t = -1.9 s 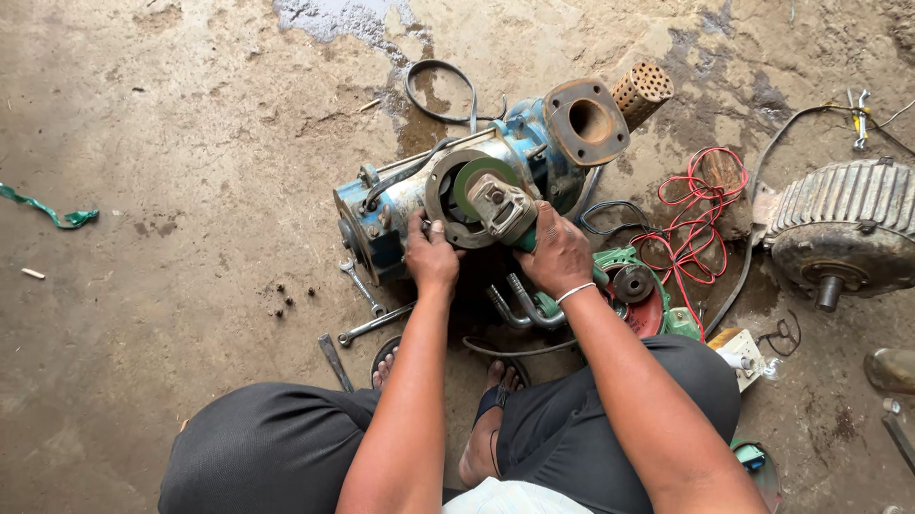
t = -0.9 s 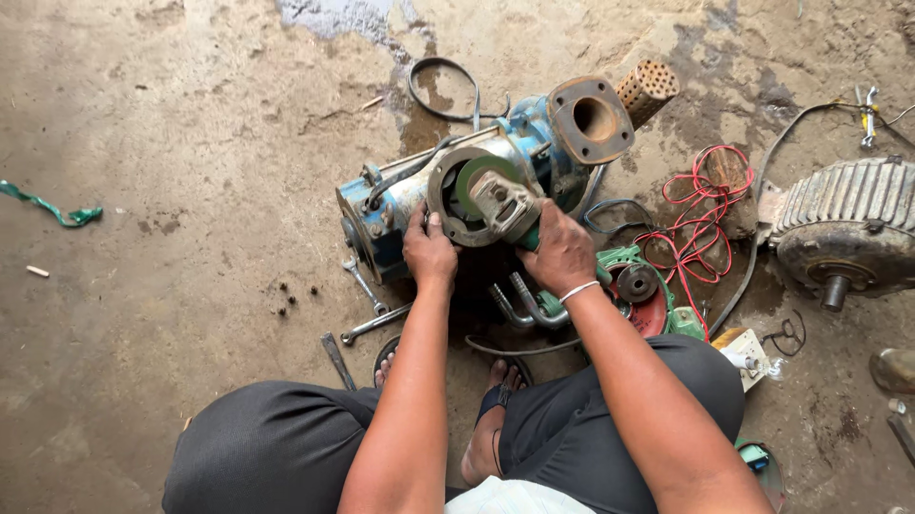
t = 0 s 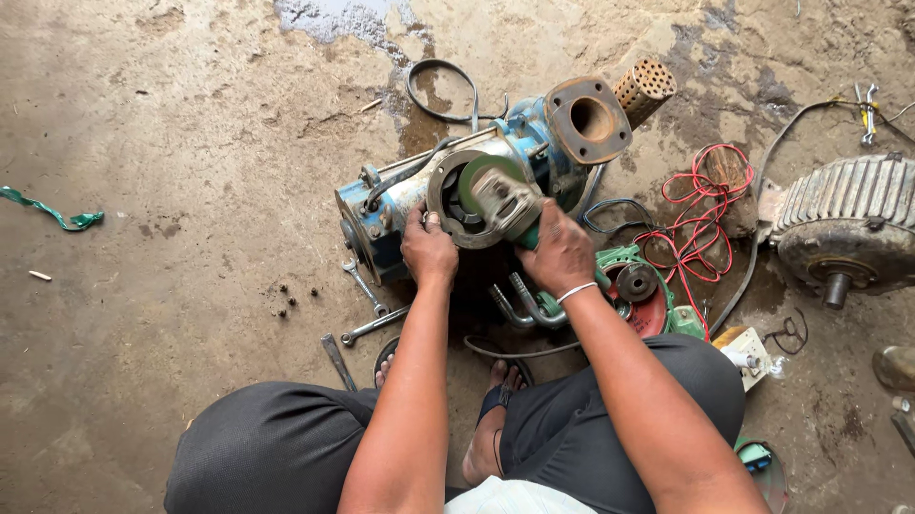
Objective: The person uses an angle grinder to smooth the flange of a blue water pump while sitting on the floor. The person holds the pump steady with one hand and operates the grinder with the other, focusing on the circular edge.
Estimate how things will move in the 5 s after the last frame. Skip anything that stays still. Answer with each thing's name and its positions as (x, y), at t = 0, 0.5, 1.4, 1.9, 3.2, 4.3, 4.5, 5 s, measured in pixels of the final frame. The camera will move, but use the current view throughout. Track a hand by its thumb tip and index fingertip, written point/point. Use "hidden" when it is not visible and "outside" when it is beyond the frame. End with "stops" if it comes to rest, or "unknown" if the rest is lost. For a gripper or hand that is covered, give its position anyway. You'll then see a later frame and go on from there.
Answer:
left hand: (433, 215)/(423, 205) (455, 224)/(440, 210) (458, 225)/(445, 213) stops

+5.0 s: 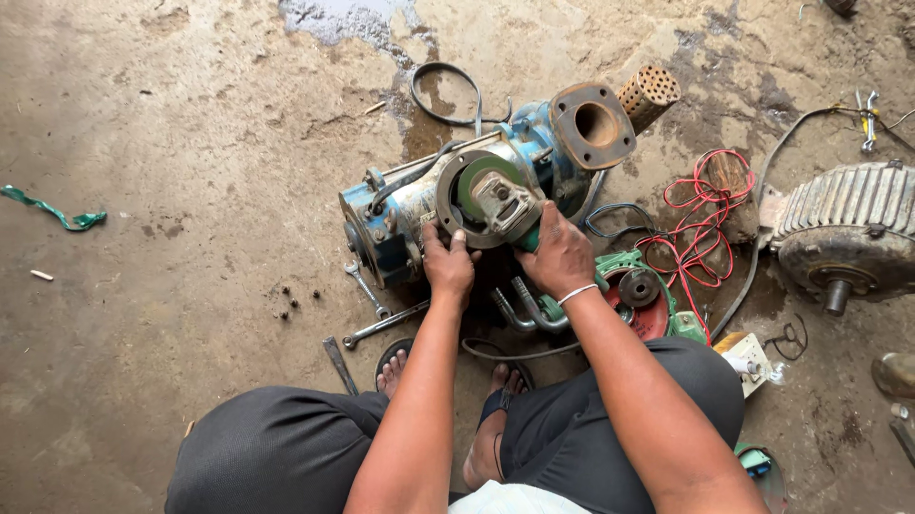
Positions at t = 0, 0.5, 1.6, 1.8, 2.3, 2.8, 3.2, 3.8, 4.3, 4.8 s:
left hand: (461, 232)/(450, 220) (455, 229)/(438, 215) (447, 224)/(437, 211) (447, 224)/(434, 211) (446, 224)/(433, 211) (447, 223)/(434, 212) (446, 225)/(437, 212) (445, 226)/(432, 222) (450, 226)/(440, 216) (458, 230)/(448, 220)

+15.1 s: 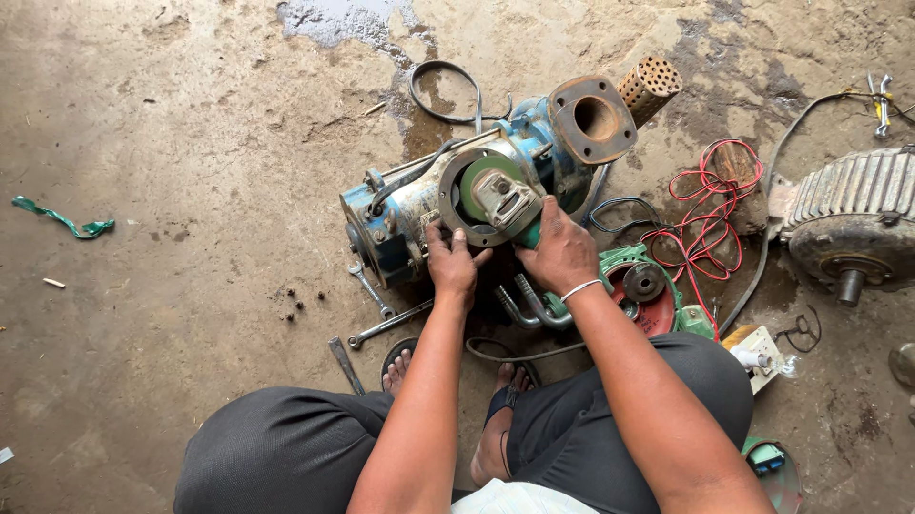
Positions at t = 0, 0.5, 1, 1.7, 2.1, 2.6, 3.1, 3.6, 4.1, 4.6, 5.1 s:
left hand: (459, 230)/(452, 219) (459, 229)/(452, 218) (459, 230)/(452, 219) (459, 229)/(453, 217) (458, 229)/(451, 218) (457, 229)/(450, 217) (441, 226)/(420, 211) (438, 216)/(427, 199) (441, 217)/(430, 201) stops

